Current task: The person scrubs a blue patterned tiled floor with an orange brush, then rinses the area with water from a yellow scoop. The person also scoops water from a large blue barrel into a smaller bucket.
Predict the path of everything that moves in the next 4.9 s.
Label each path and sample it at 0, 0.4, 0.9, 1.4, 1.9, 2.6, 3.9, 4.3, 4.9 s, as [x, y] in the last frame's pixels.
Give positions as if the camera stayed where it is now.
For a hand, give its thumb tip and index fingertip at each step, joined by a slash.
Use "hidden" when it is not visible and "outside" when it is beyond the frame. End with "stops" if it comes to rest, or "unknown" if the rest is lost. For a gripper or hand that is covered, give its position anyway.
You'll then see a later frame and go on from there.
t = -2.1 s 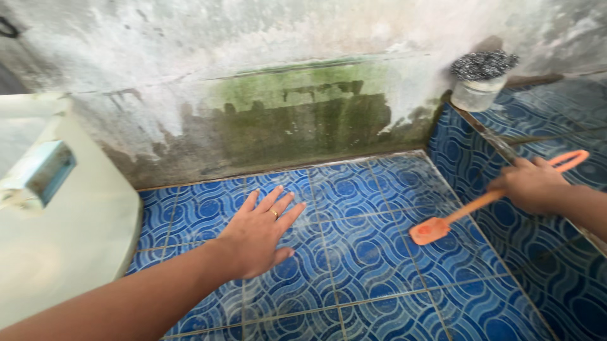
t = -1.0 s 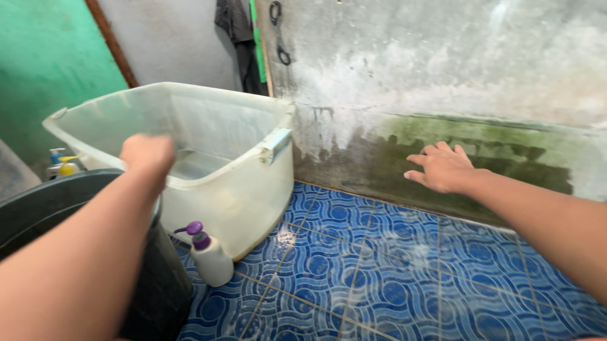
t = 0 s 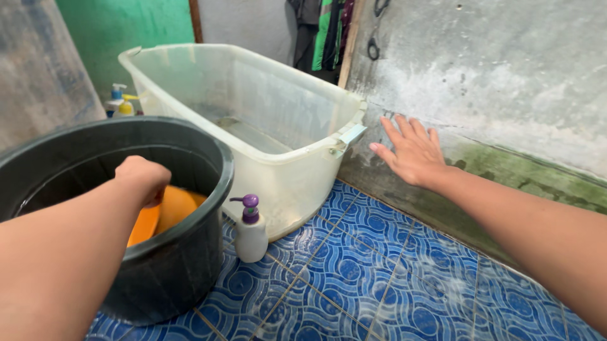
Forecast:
orange plastic water scoop: [166, 210] [172, 217] [169, 232] [155, 224] [166, 240] [149, 174] [384, 80] [447, 114] [474, 111]
left hand: [162, 181]/[159, 184] [138, 219]/[148, 192] [123, 244]/[143, 231] [131, 205]/[120, 193] [159, 242]/[158, 241] [101, 163]/[96, 172] [368, 80]/[360, 84] [429, 136]/[429, 130] [423, 152]/[428, 139]
right hand: [374, 149]/[384, 119] [325, 156]/[333, 127] [311, 169]/[323, 134] [308, 173]/[321, 137] [310, 174]/[325, 136] [353, 148]/[358, 138] [510, 204]/[507, 198] [544, 232]/[539, 229] [513, 218]/[520, 214]

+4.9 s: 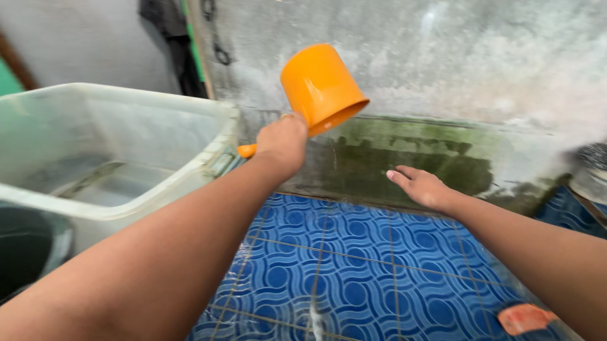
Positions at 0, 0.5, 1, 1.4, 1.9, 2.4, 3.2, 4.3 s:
orange long-handled brush: [541, 317] [541, 317] [541, 317] [541, 317] [541, 317] [541, 317] [541, 317] [597, 314]
orange plastic water scoop: [320, 92] outside outside [9, 309] [19, 324] outside [206, 105] [385, 100]
left hand: [292, 141]/[293, 127] [3, 156]/outside outside outside outside outside [190, 109]/[185, 113] [371, 113]/[372, 112]
right hand: [390, 173]/[399, 167] [344, 156]/[355, 141] [314, 158]/[324, 141] [309, 173]/[322, 156] [310, 178]/[322, 163] [315, 156]/[328, 142] [393, 179]/[405, 167] outside/[590, 306]

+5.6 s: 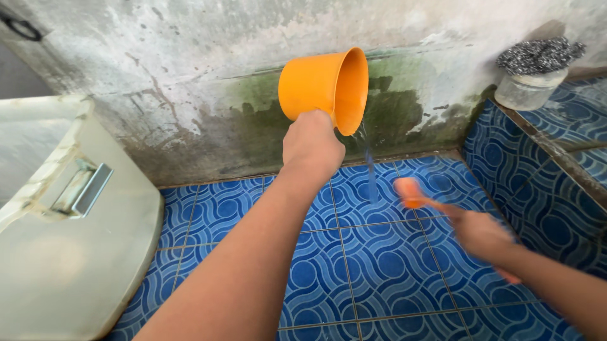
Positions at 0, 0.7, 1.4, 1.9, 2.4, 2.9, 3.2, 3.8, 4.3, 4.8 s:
orange long-handled brush: [448, 212] [447, 211] [431, 221] [429, 230] [495, 197] [500, 217] stops
orange plastic water scoop: [324, 92] [394, 70] [289, 132] [276, 142] [267, 141] [276, 131] [156, 87] outside outside outside
left hand: [326, 143]/[328, 132] [365, 142]/[368, 135] [285, 177]/[287, 179] [271, 185]/[276, 190] [257, 185]/[264, 194] [261, 180]/[268, 187] [176, 157]/[181, 155] outside outside outside
right hand: [451, 210]/[458, 228] [457, 213]/[453, 208] [449, 238]/[436, 219] [437, 238]/[436, 235] [520, 194]/[504, 190] [495, 187]/[486, 161] [408, 174]/[402, 147] [263, 180]/[254, 160] [212, 215]/[202, 195] [217, 220]/[214, 202]

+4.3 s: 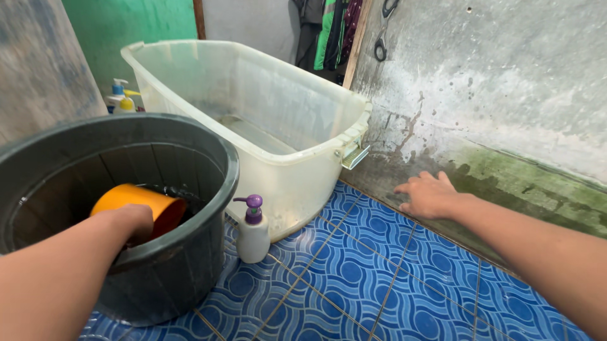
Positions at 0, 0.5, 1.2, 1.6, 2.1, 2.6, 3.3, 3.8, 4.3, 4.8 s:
orange plastic water scoop: [142, 206] [157, 213] [200, 58] [415, 89] [560, 194] outside outside outside outside outside
left hand: [142, 236]/[140, 241] [154, 225]/[142, 228] [169, 44]/[156, 50] [412, 70]/[411, 74] [577, 178]/[587, 178] outside outside outside outside outside
right hand: [402, 212]/[397, 193] [396, 217]/[393, 203] [457, 208]/[455, 195] [568, 265]/[565, 249] outside outside outside outside outside outside

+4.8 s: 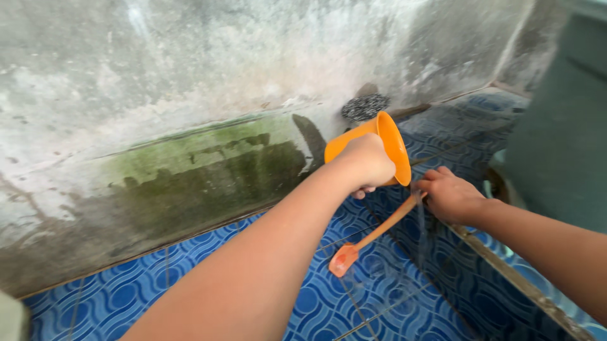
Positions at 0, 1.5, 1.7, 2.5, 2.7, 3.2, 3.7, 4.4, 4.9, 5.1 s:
orange long-handled brush: [379, 230] [380, 235] [398, 227] [443, 266] [461, 271] [453, 295] hidden hidden hidden hidden
orange plastic water scoop: [372, 147] [320, 155] [305, 148] [316, 188] [322, 189] [268, 176] [164, 214] [107, 231] [114, 217] [121, 200]
left hand: [383, 167]/[381, 177] [305, 207]/[310, 206] [287, 203]/[293, 197] [298, 199]/[299, 208] [301, 198]/[306, 207] [254, 192]/[273, 195] outside/[22, 340] outside outside outside
right hand: [428, 201]/[414, 192] [416, 211]/[403, 208] [429, 208]/[415, 204] [480, 238]/[464, 240] [476, 241]/[467, 247] [299, 174]/[286, 208] [160, 243]/[153, 244] [111, 264]/[105, 263] [122, 253]/[116, 249] [129, 243]/[123, 240]

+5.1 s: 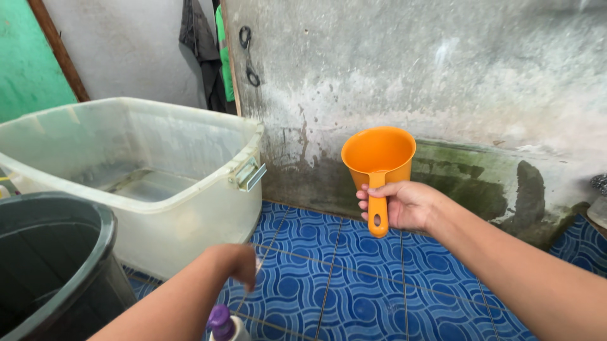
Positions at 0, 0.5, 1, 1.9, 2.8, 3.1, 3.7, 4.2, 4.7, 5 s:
orange plastic water scoop: [378, 164] [377, 134] [344, 119] outside outside outside outside outside outside outside
left hand: [247, 290]/[241, 277] [327, 170]/[322, 164] [326, 140]/[312, 136] outside unknown
right hand: [370, 192]/[363, 189] [369, 183]/[360, 172] [344, 166]/[334, 159] outside outside outside outside outside outside outside

